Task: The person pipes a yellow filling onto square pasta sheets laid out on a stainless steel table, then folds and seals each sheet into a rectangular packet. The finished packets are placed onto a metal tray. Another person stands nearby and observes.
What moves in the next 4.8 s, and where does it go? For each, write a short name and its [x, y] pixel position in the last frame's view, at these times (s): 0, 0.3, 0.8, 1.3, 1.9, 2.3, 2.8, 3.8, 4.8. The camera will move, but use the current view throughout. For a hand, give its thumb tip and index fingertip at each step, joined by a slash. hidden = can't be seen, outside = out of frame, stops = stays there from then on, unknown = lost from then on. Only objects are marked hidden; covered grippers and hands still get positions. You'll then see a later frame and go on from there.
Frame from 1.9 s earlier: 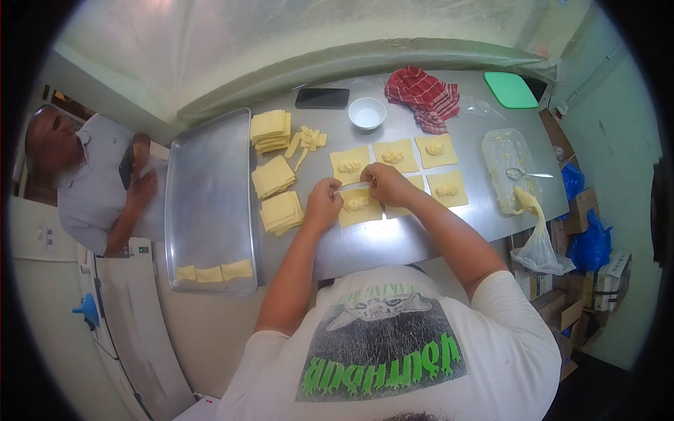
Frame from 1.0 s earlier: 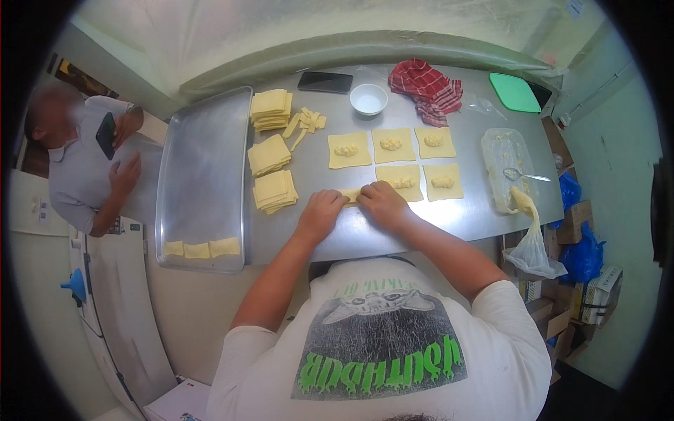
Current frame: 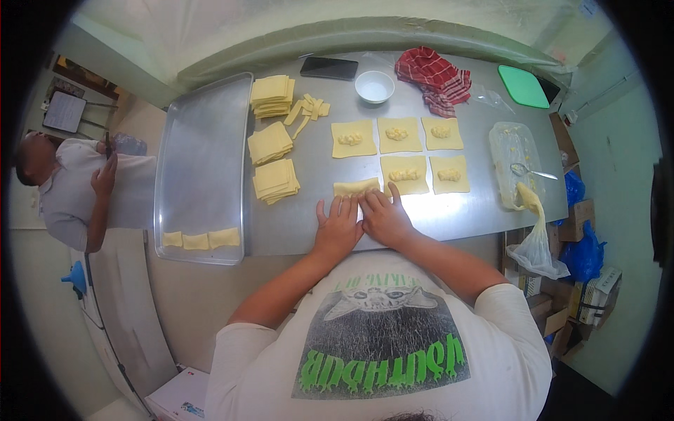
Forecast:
yellow pasta sheet with filling: [356, 188] [355, 189] [356, 189] [356, 188] [356, 189] [353, 191] [360, 188] [355, 189] [289, 200]
left hand: [360, 224]/[355, 200] [363, 225]/[357, 200] [356, 221]/[338, 185] [357, 217]/[335, 181] [355, 229]/[350, 204] [357, 232]/[341, 203] [363, 221]/[344, 189] [336, 227]/[317, 204] [227, 260]/[234, 246]
right hand: [365, 220]/[363, 196] [366, 219]/[364, 196] [356, 220]/[370, 181] [358, 216]/[373, 177] [362, 224]/[362, 200] [363, 227]/[364, 202] [371, 218]/[368, 191] [363, 194]/[355, 178] [301, 200]/[299, 191]

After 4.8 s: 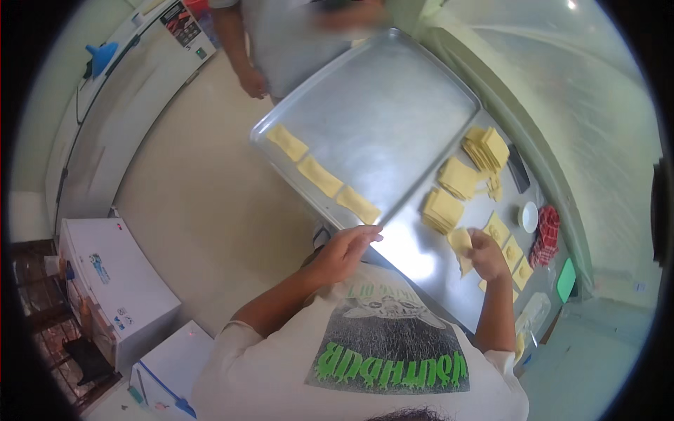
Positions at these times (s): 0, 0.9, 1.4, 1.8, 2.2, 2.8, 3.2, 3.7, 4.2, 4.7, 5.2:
yellow pasta sheet with filling: [461, 248] [307, 127] stops
yellow pasta sheet with filling: [496, 228] [496, 228] [496, 228] [496, 228] [496, 228] [496, 228] [496, 228] [496, 228] [490, 227] [482, 226] [483, 228]
left hand: [367, 239]/[380, 231] [261, 202]/[277, 197] [265, 199]/[280, 195] [263, 200]/[279, 196] [295, 192]/[309, 189] [451, 247]/[452, 247] [470, 254]/[468, 251] [455, 253]/[454, 250] [489, 208]/[492, 204] [485, 211]/[487, 206] [489, 215]/[488, 212]
right hand: [460, 252]/[455, 238] [303, 129]/[305, 120] [305, 131]/[305, 119] [313, 136]/[315, 117] [389, 180]/[387, 181] [499, 238]/[500, 240] [502, 241]/[503, 241] [532, 317]/[528, 318] [501, 233]/[502, 223] [495, 222]/[494, 217] [494, 226]/[492, 220]

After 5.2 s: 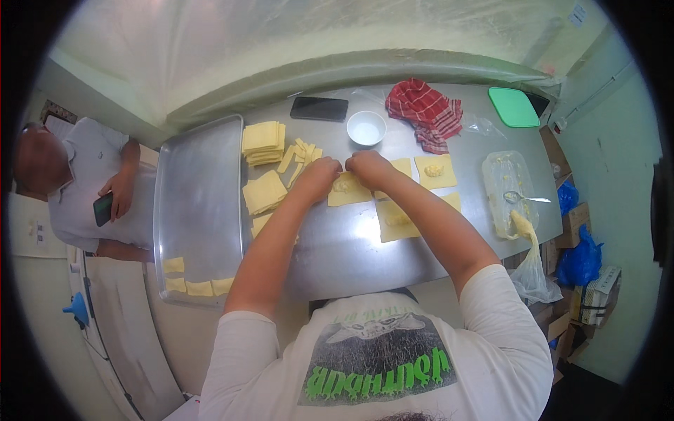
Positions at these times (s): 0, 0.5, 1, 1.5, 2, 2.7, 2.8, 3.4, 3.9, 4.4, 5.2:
left hand: [338, 175]/[338, 172] [338, 204]/[340, 201] [344, 219]/[346, 204] [354, 227]/[348, 202] [360, 229]/[347, 202] [359, 230]/[346, 204] [359, 230]/[346, 204] [355, 219]/[332, 188] [356, 218]/[331, 187] [346, 213]/[325, 186] [345, 209]/[323, 182]
right hand: [359, 173]/[353, 171] [362, 202]/[360, 200] [358, 216]/[358, 206] [358, 222]/[355, 201] [361, 225]/[357, 200] [363, 225]/[356, 201] [364, 226]/[357, 202] [362, 217]/[362, 185] [361, 217]/[366, 180] [362, 212]/[366, 179] unknown

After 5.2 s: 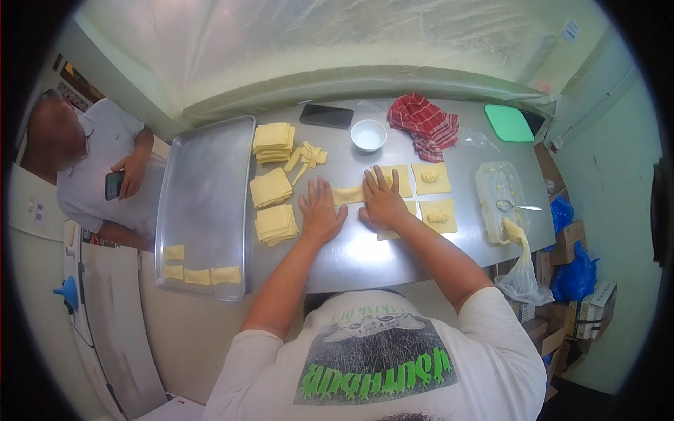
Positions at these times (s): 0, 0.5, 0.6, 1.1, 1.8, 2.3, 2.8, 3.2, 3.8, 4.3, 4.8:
yellow pasta sheet with filling: [349, 195] [349, 195] [348, 195] [345, 196] [349, 197] [341, 195] [337, 197] [338, 195] [338, 194] [343, 199] [307, 223]
left hand: [344, 209]/[326, 183] [346, 211]/[327, 184] [347, 213]/[328, 184] [343, 215]/[326, 189] [350, 230]/[342, 205] [349, 228]/[338, 204] [346, 219]/[329, 191] [344, 210]/[327, 180] [336, 195]/[335, 168] [331, 202]/[339, 176] [298, 225]/[298, 207]

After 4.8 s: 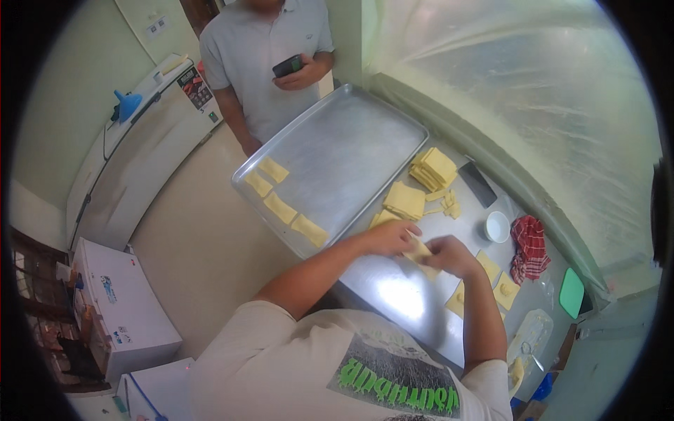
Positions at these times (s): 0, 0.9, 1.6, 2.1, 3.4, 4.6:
yellow pasta sheet with filling: [420, 254] [302, 193] stops
left hand: [411, 248]/[418, 234] [296, 185]/[294, 180] [286, 185]/[295, 173] [406, 253]/[416, 246] [459, 288]/[461, 283] [434, 329]/[448, 308]
right hand: [421, 263]/[423, 257] [311, 201]/[312, 193] [316, 216]/[314, 211] [481, 301]/[481, 292] [472, 301]/[470, 298] [438, 331]/[455, 314]

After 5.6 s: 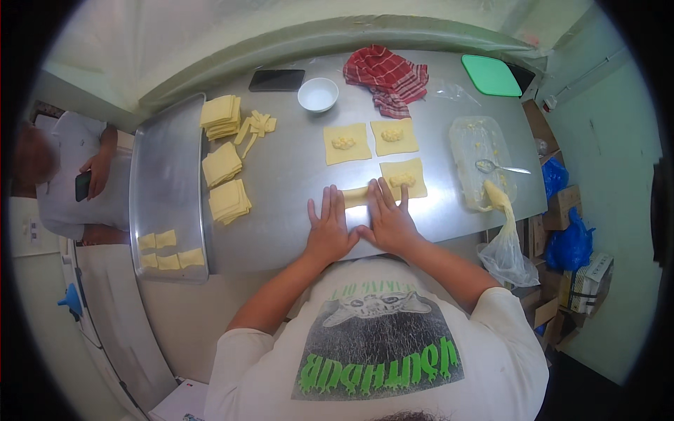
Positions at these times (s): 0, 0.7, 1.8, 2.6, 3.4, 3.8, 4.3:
left hand: [356, 230]/[336, 194] [356, 225]/[333, 190] [356, 233]/[354, 209] [358, 234]/[354, 206] [344, 219]/[330, 185] [337, 205]/[334, 172] [349, 213]/[354, 184]
right hand: [360, 227]/[374, 189] [361, 219]/[378, 182] [356, 231]/[360, 205] [357, 231]/[359, 205] [370, 206]/[377, 175] [357, 207]/[349, 185] [365, 213]/[357, 204]

